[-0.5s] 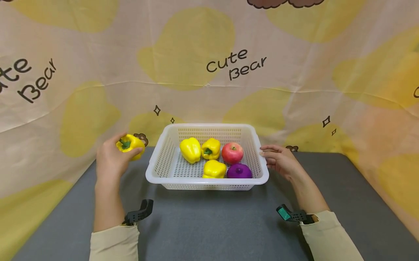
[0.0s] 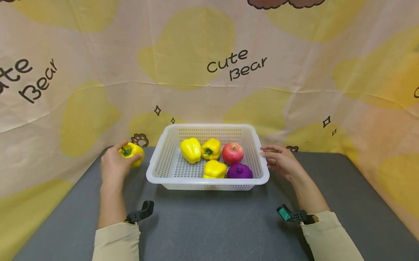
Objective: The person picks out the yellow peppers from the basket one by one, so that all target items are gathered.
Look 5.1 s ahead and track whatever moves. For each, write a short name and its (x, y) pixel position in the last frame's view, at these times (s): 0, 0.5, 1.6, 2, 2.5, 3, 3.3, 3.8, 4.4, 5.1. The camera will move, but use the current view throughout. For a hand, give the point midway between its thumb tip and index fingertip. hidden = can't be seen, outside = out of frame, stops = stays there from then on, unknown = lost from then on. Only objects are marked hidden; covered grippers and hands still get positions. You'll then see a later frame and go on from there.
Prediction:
yellow bell pepper: (132, 154) (134, 158) (139, 156) (135, 155) (141, 150) (144, 148) (142, 147) (141, 146) (140, 151) (141, 151)
left hand: (130, 148) (133, 152) (137, 148) (133, 150) (137, 145) (140, 143) (139, 142) (138, 141) (135, 147) (136, 147)

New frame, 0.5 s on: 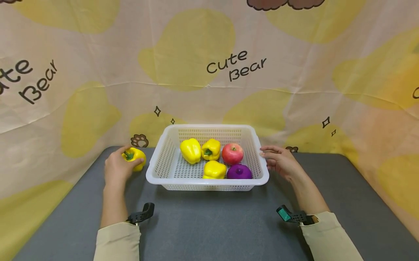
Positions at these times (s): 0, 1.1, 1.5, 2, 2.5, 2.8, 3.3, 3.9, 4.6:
yellow bell pepper: (134, 159) (139, 157) (135, 156) (140, 150) (144, 148) (142, 147) (141, 147) (140, 152) (140, 152)
left hand: (132, 152) (137, 149) (132, 150) (137, 145) (140, 143) (139, 142) (138, 142) (135, 147) (136, 147)

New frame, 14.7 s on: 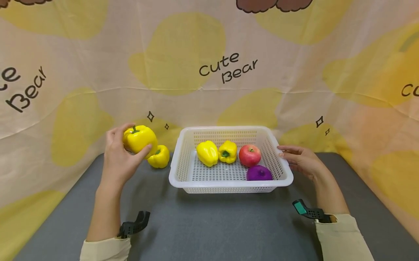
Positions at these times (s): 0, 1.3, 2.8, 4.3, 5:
yellow bell pepper: (140, 141) (130, 150) (136, 162) stops
left hand: (139, 135) (129, 145) (134, 156) (131, 153) unknown

